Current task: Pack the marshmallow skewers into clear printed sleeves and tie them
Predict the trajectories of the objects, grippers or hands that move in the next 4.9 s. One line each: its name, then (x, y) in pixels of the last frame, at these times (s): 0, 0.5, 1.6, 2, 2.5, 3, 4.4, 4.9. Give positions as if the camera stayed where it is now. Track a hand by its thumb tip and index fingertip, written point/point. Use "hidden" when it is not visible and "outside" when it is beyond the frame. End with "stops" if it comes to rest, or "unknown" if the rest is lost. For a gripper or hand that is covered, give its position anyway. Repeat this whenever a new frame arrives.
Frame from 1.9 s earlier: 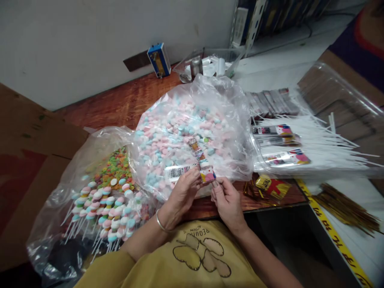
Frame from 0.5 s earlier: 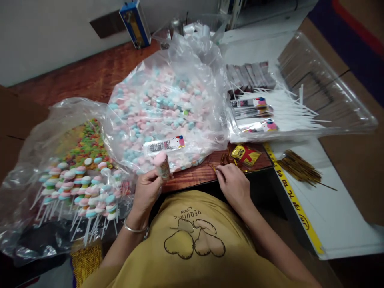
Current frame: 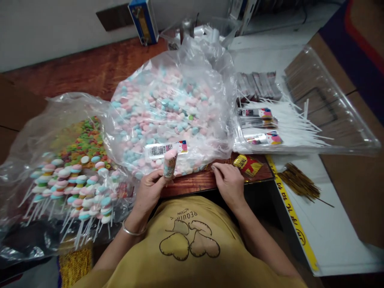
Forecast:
marshmallow skewer in printed sleeve: (170, 164) (192, 167) (208, 153) (203, 147) (210, 154) (203, 149) (203, 182) (191, 166)
gold twist tie: (212, 166) (225, 169) (197, 166) (195, 161) (198, 167) (197, 164) hidden (191, 196)
left hand: (170, 175)/(171, 178) (174, 170)/(181, 172) (195, 163)/(196, 163) (195, 160)/(194, 160) (191, 169)/(199, 163) (201, 164)/(196, 167) (188, 163)/(193, 157) (164, 170)/(200, 171)
right hand: (213, 167)/(211, 168) (227, 169)/(226, 169) (202, 165)/(206, 174) (205, 167)/(209, 176) (201, 167)/(202, 173) (200, 163)/(202, 167) (207, 170)/(205, 172) (198, 188)/(193, 193)

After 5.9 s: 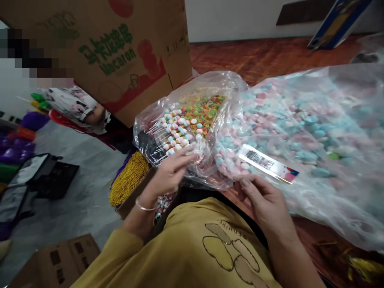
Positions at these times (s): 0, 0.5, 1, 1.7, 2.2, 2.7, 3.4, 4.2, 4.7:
clear printed sleeve: (268, 164) (265, 162) (266, 161) (287, 168) (285, 171) (284, 171) (282, 172) (248, 162) (138, 154)
left hand: (185, 167)/(199, 157) (186, 189)/(188, 188) (271, 214)/(283, 212) (308, 168)/(299, 168) (299, 163)/(277, 168) (293, 162)/(275, 168) (305, 170)/(286, 171) (251, 139)/(242, 152) (127, 141)/(132, 150)
right hand: (241, 179)/(235, 181) (289, 172)/(290, 168) (296, 169)/(288, 167) (315, 179)/(314, 177) (350, 191)/(311, 193) (334, 195)/(314, 182) (312, 187)/(300, 180) (297, 187)/(306, 175) (192, 135)/(186, 133)

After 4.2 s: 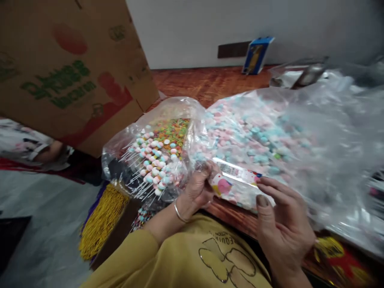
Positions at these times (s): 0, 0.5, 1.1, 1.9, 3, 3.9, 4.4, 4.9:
clear printed sleeve: (215, 180) (102, 192) (104, 186) (144, 170) (182, 169) (190, 174) (193, 169) (201, 167)
pastel marshmallow skewer: hidden hidden hidden (170, 152) (226, 184) (220, 192) (215, 187) (214, 185)
left hand: (210, 162)/(208, 171) (87, 186)/(98, 191) (93, 178)/(102, 186) (136, 161)/(137, 167) (178, 157)/(176, 161) (191, 164)/(188, 169) (199, 160)/(199, 163) (207, 153)/(206, 163)
right hand: (254, 197)/(255, 186) (163, 161)/(158, 159) (131, 167)/(133, 167) (186, 165)/(184, 164) (258, 220)/(251, 208) (249, 220)/(241, 215) (237, 214)/(231, 211) (228, 213)/(222, 207)

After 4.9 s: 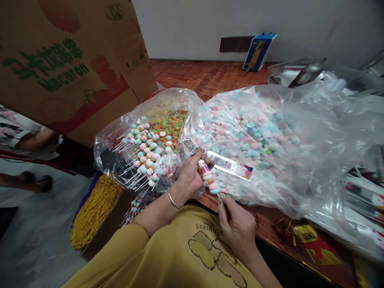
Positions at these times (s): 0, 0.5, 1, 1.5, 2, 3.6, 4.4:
clear printed sleeve: (197, 158) (202, 160) (212, 161) (210, 159) (217, 164) (221, 158) (321, 226)
pastel marshmallow skewer: (208, 176) (212, 175) (217, 173) (221, 174) (222, 174) (224, 170) (311, 226)
left hand: (203, 145)/(201, 154) (206, 146)/(210, 156) (220, 159)/(223, 166) (220, 144)/(219, 150) (224, 150)/(226, 156) (233, 154)/(229, 165) outside/(314, 197)
right hand: (219, 202)/(215, 197) (219, 191)/(216, 191) (227, 188)/(221, 195) (230, 198)/(227, 194) (227, 188)/(222, 195) (234, 193)/(228, 192) (292, 246)/(272, 249)

